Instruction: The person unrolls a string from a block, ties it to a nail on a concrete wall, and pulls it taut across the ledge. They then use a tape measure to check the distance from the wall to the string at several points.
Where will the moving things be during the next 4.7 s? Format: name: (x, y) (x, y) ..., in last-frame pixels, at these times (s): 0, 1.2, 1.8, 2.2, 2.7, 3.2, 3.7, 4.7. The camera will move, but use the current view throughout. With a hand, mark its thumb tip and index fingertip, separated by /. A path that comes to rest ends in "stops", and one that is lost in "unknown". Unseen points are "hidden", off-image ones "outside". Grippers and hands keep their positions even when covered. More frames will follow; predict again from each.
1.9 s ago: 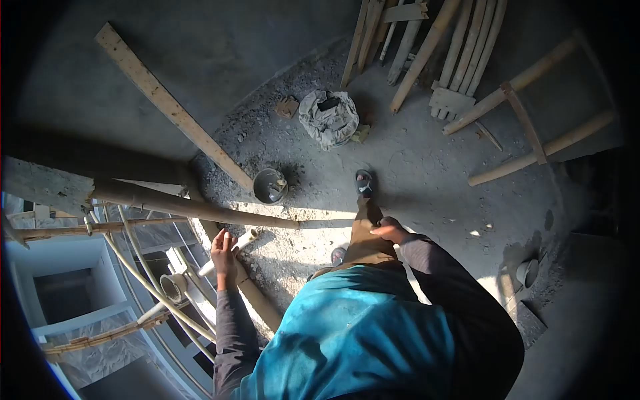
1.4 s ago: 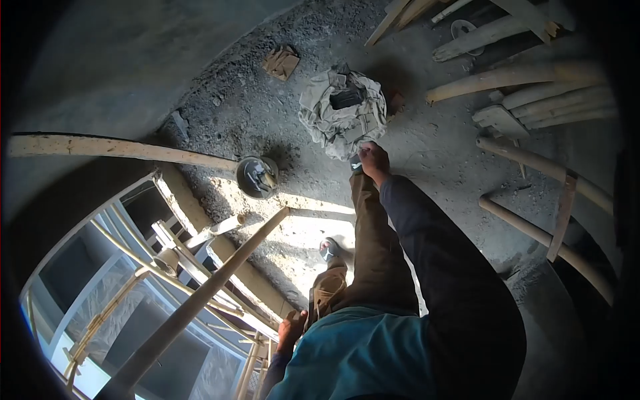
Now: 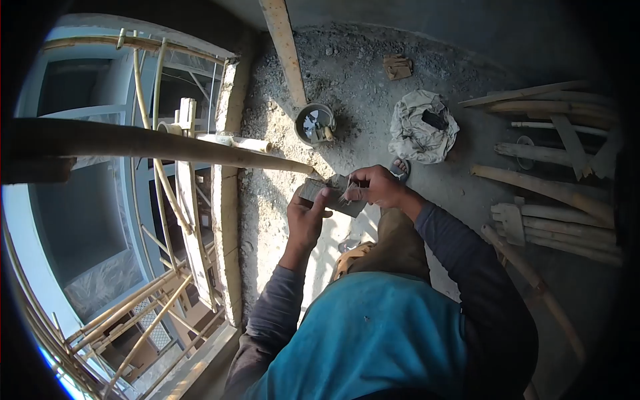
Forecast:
grey block wound with white string: (333, 197) (183, 315) (171, 319) (180, 335) (218, 358) (234, 363) (245, 380) (208, 346)
left hand: (328, 191)/(321, 184) (185, 326)/(185, 319) (167, 334)/(164, 323) (173, 338)/(173, 330) (210, 367)/(208, 362) (240, 380)/(234, 375) (239, 393)/(234, 389) (183, 326)/(188, 323)
right hand: (347, 193)/(349, 188) (197, 304)/(200, 301) (176, 313)/(153, 300) (163, 316)/(167, 314) (176, 297)/(182, 298) (176, 276)/(180, 278) (170, 235)/(170, 239) (171, 310)/(182, 310)

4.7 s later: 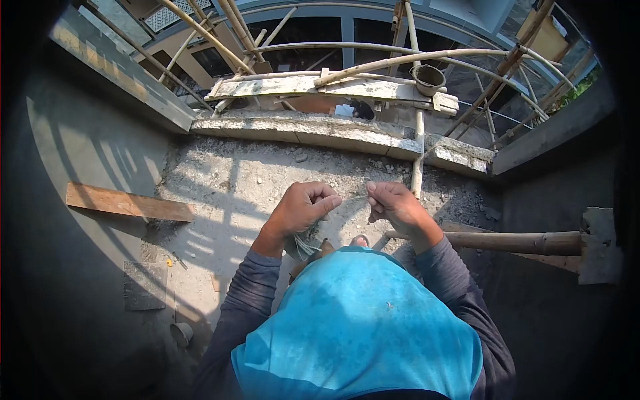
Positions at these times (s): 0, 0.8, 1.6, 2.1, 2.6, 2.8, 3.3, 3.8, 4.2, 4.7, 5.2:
grey block wound with white string: (303, 243) (322, 247) (331, 245) (346, 236) (383, 211) (351, 189) (285, 169) (271, 157) (275, 156) stops
left hand: (338, 199)/(335, 201) (357, 194)/(355, 195) (375, 198)/(376, 202) (383, 185)/(385, 193) (434, 194)/(429, 201) (408, 185)/(401, 188) (338, 177)/(333, 172) (327, 173)/(333, 173) (324, 170)/(330, 168) (326, 166)/(326, 163) (324, 167)/(330, 163)
right hand: (371, 183)/(367, 200) (370, 193)/(363, 191) (382, 175)/(363, 177) (401, 184)/(384, 189) (459, 201)/(442, 201) (417, 199)/(400, 183) (349, 178)/(359, 169) (329, 179)/(347, 172) (325, 168)/(339, 162) (327, 170)/(335, 168) (332, 171)/(338, 170)

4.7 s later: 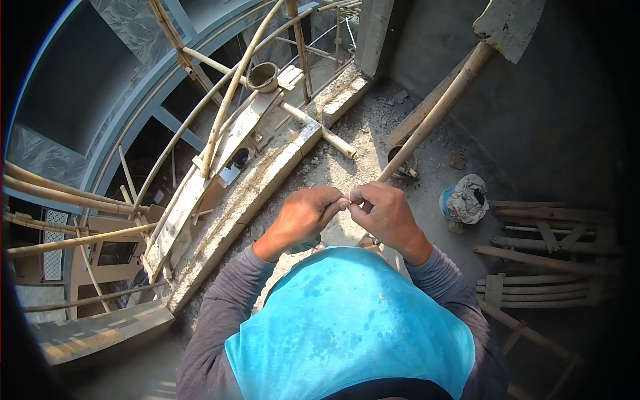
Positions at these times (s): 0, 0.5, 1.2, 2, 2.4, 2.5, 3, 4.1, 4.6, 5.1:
grey block wound with white string: (304, 245) (308, 246) (314, 246) (313, 236) (314, 233) (314, 232) (316, 235) (317, 245) stops
left hand: (347, 204)/(340, 203) (348, 206)/(347, 198) (339, 200)/(340, 193) (340, 183)/(342, 189) (338, 177)/(342, 184) (338, 175)/(342, 183) (340, 177)/(343, 188) (349, 190)/(351, 194) (348, 196)/(350, 198) (344, 193)/(344, 196)
right hand: (352, 204)/(353, 197) (358, 200)/(361, 195) (355, 197)/(358, 193) (356, 188)/(356, 182) (352, 186)/(352, 179) (352, 185)/(354, 179) (354, 189)/(356, 180) (364, 193)/(366, 189) (363, 191)/(357, 195) (370, 191)/(370, 189)

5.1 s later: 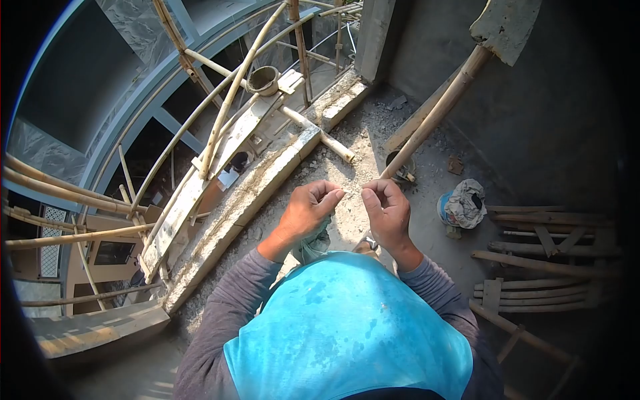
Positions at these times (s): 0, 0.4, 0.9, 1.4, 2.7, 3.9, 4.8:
grey block wound with white string: (312, 245) (311, 244) (309, 244) (310, 245) (364, 261) (420, 371) (412, 370)
left hand: (341, 191)/(341, 194) (341, 192)/(341, 195) (337, 190)/(338, 193) (338, 193)/(338, 192) (417, 244)/(419, 224) (458, 359)/(452, 359) (448, 367)/(445, 362)
right hand: (366, 188)/(366, 186) (358, 190)/(358, 191) (363, 184)/(356, 192) (358, 185)/(350, 193) (436, 238)/(428, 230) (472, 364)/(465, 370) (447, 373)/(453, 371)

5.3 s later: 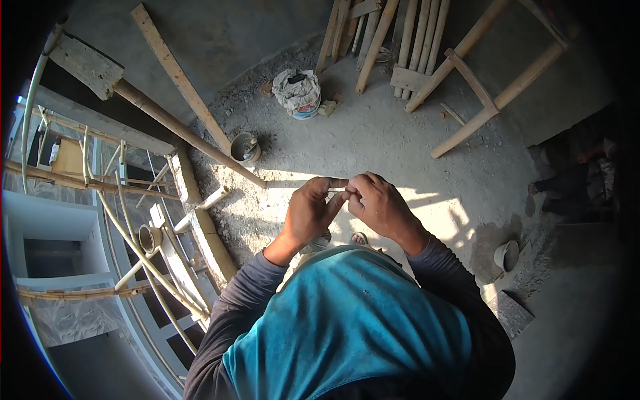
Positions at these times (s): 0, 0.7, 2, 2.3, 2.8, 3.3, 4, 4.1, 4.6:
grey block wound with white string: (314, 245) (309, 255) (308, 259) (312, 257) (324, 247) (337, 243) (300, 222) (297, 222) (243, 227)
left hand: (347, 195)/(343, 183) (342, 200)/(337, 200) (339, 203)/(337, 208) (342, 200)/(339, 204) (348, 186)/(348, 189) (364, 184)/(358, 173) (294, 198)/(299, 188) (293, 200)/(298, 191) (248, 194)/(255, 202)
right hand: (353, 194)/(356, 186) (354, 198)/(357, 196) (365, 177)/(358, 189) (371, 174)/(358, 179) (373, 187)/(360, 189) (392, 173)/(384, 172) (467, 166)/(462, 167) (467, 166)/(462, 167) (462, 162)/(457, 164)

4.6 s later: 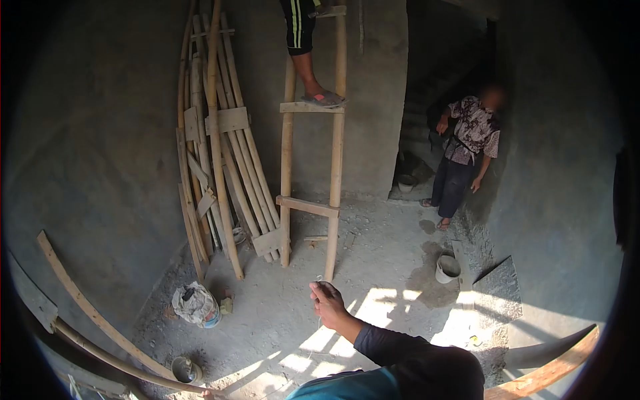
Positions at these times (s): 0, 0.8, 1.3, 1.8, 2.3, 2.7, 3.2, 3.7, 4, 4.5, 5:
left hand: (206, 395)/(215, 398) outside unknown
right hand: (313, 282)/(313, 286) (182, 348)/(187, 350) (148, 393)/(150, 391) outside (106, 390)/(109, 390) (120, 387)/(122, 386) (127, 382)/(129, 381) stops

